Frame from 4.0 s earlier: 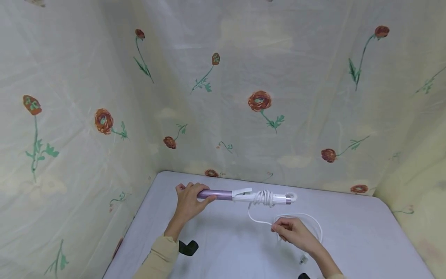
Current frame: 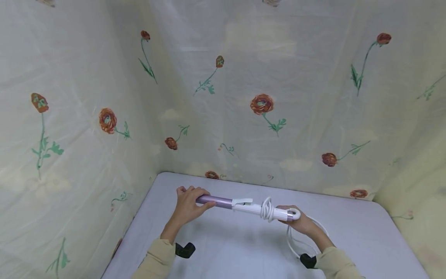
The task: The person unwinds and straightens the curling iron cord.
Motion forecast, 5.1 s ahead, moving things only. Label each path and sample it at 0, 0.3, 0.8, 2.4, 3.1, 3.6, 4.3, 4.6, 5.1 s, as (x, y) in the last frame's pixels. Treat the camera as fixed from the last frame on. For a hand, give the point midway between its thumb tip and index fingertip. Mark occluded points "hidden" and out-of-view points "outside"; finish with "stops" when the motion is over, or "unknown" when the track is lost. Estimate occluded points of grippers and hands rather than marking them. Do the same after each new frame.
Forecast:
purple and white curling iron: (244, 206) (244, 209) (244, 210) (245, 208) (247, 211) (244, 200) stops
white power cord: (294, 226) (290, 218) (288, 213) hidden (296, 214) (295, 220) (290, 227) (290, 230) (289, 233)
right hand: (279, 210) (284, 206) (286, 200) unknown

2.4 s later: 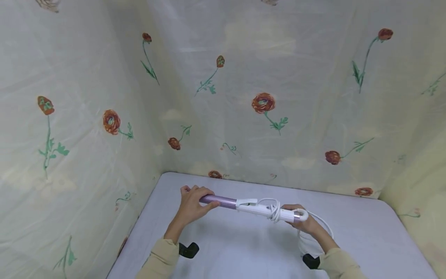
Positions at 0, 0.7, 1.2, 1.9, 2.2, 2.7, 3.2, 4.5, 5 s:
purple and white curling iron: (248, 207) (250, 210) (246, 199) (245, 195) (246, 197) (244, 197) (245, 198) (244, 195) (244, 193)
white power cord: hidden (299, 213) (298, 219) (293, 226) (293, 228) (292, 232) (290, 231) (298, 228) (297, 227)

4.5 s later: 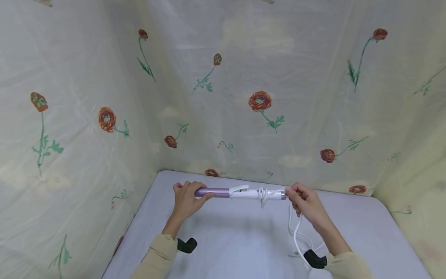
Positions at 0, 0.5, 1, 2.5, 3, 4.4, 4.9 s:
white power cord: (294, 225) (293, 224) (293, 224) (293, 218) (291, 224) (292, 233) (291, 235)
right hand: (291, 190) (282, 215) (278, 213) (297, 195) (289, 229) (267, 209) (267, 211)

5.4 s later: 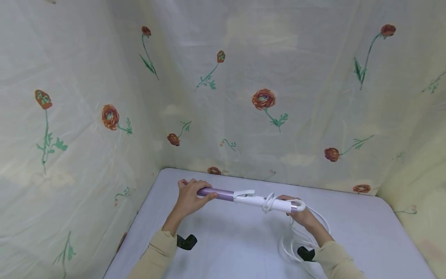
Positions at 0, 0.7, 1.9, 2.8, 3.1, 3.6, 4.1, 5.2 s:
purple and white curling iron: (245, 198) (245, 197) (245, 189) (247, 200) (248, 200) (247, 200) (246, 189) (245, 205)
white power cord: (298, 229) (304, 223) (294, 224) (298, 222) (302, 224) (300, 222) (299, 229) (309, 220)

